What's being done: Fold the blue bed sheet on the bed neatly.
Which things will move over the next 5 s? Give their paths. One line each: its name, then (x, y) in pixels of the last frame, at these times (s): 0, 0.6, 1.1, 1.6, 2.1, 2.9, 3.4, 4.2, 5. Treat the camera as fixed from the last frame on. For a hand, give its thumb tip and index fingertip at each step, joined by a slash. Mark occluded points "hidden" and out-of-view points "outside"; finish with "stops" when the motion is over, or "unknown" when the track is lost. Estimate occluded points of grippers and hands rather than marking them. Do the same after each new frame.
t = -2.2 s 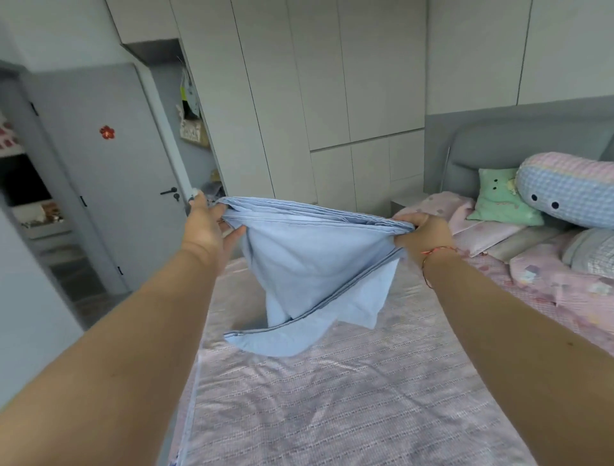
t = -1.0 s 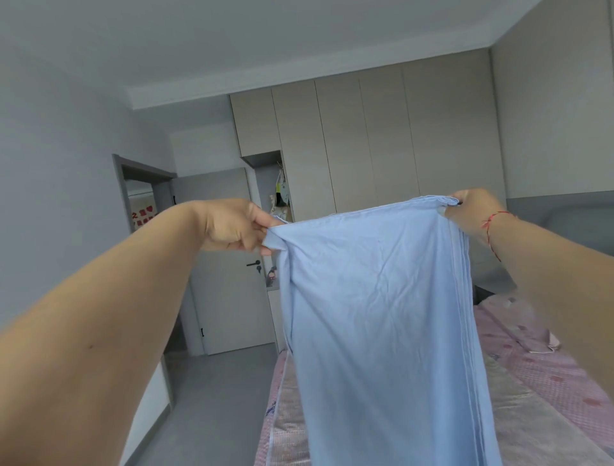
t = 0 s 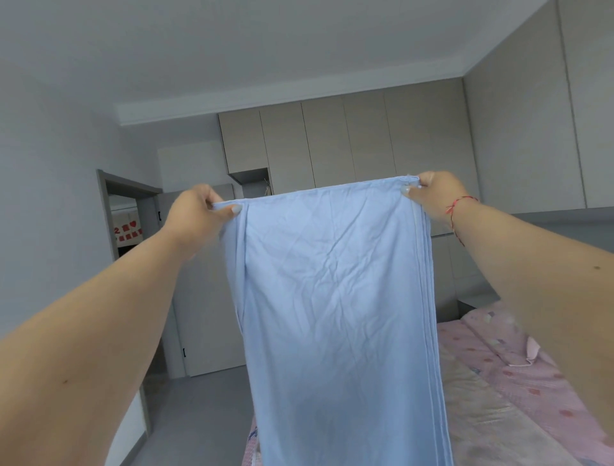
light blue bed sheet: (341, 322) (361, 371) (369, 399) (372, 404) (377, 434) (370, 445) (358, 429) (375, 457) (370, 441)
left hand: (237, 203)/(217, 209) (259, 253)/(263, 258) (269, 299)/(274, 299) (284, 343)/(289, 346) (289, 344)/(296, 344) (304, 364)/(305, 356) (297, 357)/(302, 350) (314, 370)/(327, 356) (293, 340)/(303, 336)
right hand: (402, 187)/(411, 195) (422, 228)/(413, 236) (426, 307)/(404, 298) (413, 323)/(409, 327) (421, 329)/(417, 338) (415, 338)/(409, 340) (418, 341)/(408, 336) (416, 342)/(398, 329) (407, 305)/(396, 295)

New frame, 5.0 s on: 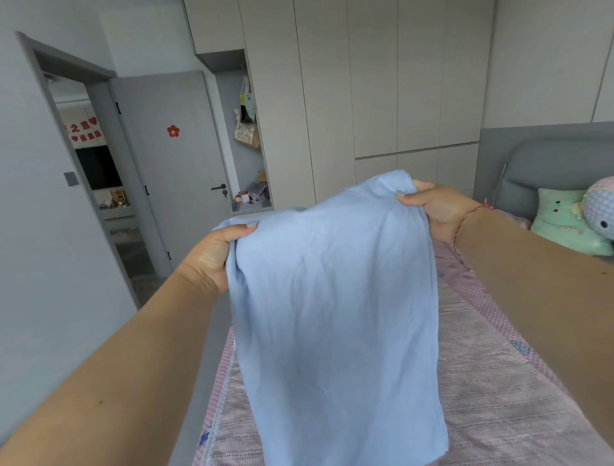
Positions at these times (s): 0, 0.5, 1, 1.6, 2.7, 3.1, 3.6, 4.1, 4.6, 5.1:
light blue bed sheet: (338, 327) (333, 335) (332, 327) (345, 338) (415, 377) (419, 352) (371, 368) (357, 365) (349, 358) (350, 356)
left hand: (261, 231)/(273, 228) (246, 239)/(249, 235) (248, 236)/(251, 215) (260, 249)/(260, 230) (292, 353)/(286, 349) (319, 341)/(296, 348) (269, 287)/(273, 281) (289, 299)/(285, 278) (276, 277)/(269, 279) (277, 266)/(277, 267)
right hand: (393, 200)/(382, 188) (398, 220)/(390, 222) (402, 222)/(392, 193) (409, 228)/(405, 203) (396, 270)/(398, 263) (415, 254)/(414, 244) (425, 258)/(425, 248) (425, 277)/(419, 260) (420, 266)/(426, 261) (414, 266)/(421, 260)

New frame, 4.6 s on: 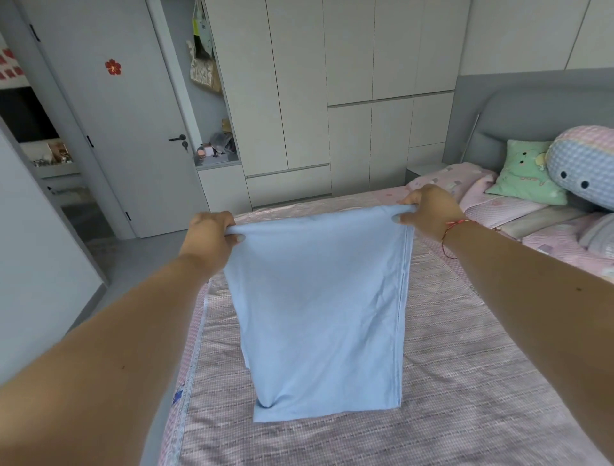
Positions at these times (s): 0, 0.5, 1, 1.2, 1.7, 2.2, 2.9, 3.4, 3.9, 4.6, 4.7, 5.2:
light blue bed sheet: (321, 312) (322, 310) (316, 308) (330, 363) (340, 403) outside outside outside outside outside outside (353, 457)
left hand: (238, 233)/(230, 236) (240, 221)/(239, 223) (237, 293)/(242, 296) (256, 368)/(257, 373) outside outside (282, 419)/(277, 417) (257, 390)/(252, 396) (272, 383)/(269, 382) (267, 381)/(265, 387) (269, 376)/(269, 383) (277, 368)/(279, 367)
right hand: (396, 217)/(402, 211) (389, 217)/(397, 211) (392, 280)/(396, 271) (423, 352)/(420, 339) outside/(462, 451) outside/(432, 465) (333, 379)/(339, 382) (274, 374)/(275, 368) (288, 352)/(297, 372) (277, 357)/(284, 359) (279, 357)/(288, 362) (288, 341)/(295, 354)

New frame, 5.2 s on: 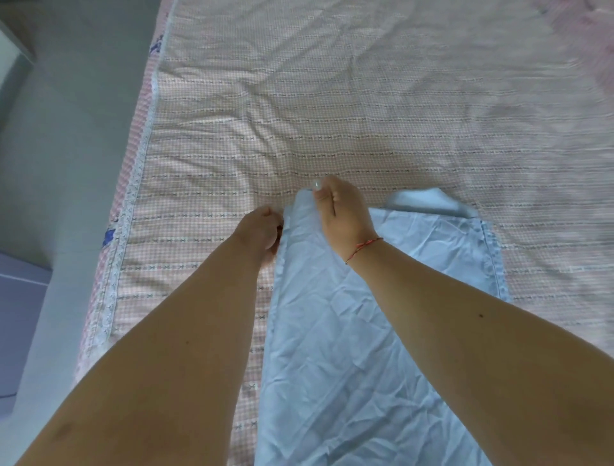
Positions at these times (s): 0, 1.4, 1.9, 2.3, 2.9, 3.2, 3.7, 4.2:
light blue bed sheet: (379, 341) (375, 351) (372, 348) (367, 357) (367, 365) (363, 375) (398, 232) (360, 311)
left hand: (284, 218)/(289, 219) (348, 226)/(335, 222) (340, 222)/(344, 207) (325, 231)/(318, 215) (321, 288)/(277, 282) (332, 371)/(305, 367) (299, 105)/(258, 171) (295, 387)/(265, 393)
right hand: (316, 176)/(326, 203) (409, 228)/(420, 236) (437, 215)/(435, 202) (432, 238)/(431, 215) (455, 286)/(459, 293) (473, 377)/(467, 358) outside (519, 358)/(511, 361)

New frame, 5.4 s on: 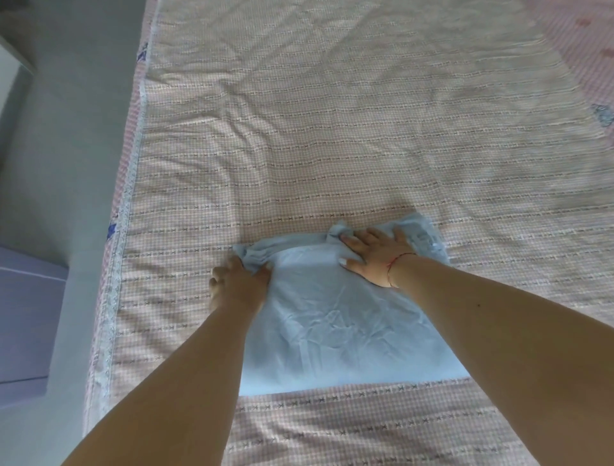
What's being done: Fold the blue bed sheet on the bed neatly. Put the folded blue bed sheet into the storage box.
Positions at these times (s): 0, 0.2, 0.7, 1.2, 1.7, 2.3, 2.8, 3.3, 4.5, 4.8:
light blue bed sheet: (343, 312) (348, 314) (346, 307) (344, 315) (270, 296) outside outside outside outside (6, 339)
left hand: (266, 261)/(230, 256) (267, 251)/(234, 235) (255, 274)/(247, 300) (250, 294)/(242, 320) (82, 338)/(92, 359) outside outside outside outside outside
right hand: (341, 258)/(342, 230) (357, 245)/(361, 224) (393, 265)/(427, 243) (402, 285)/(417, 297) (311, 232)/(351, 227) outside outside outside outside outside

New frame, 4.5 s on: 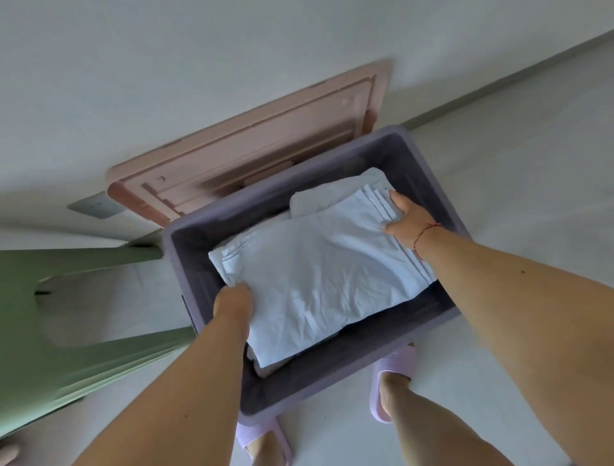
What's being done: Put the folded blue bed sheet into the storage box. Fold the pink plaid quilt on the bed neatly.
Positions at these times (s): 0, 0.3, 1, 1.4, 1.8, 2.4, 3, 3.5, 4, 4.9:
left hand: (241, 287)/(240, 292) (247, 288)/(239, 283) (305, 259)/(282, 234) (301, 253)/(277, 231) (286, 248)/(264, 229) (286, 250)/(260, 229) (314, 293)/(282, 264) (433, 159)/(370, 134) unknown
right hand: (382, 223)/(387, 188) (369, 227)/(376, 200) (302, 242)/(296, 216) (302, 240)/(298, 215) (309, 231)/(306, 206) (323, 232)/(326, 206) (341, 255)/(347, 230) (483, 102)/(471, 116) unknown

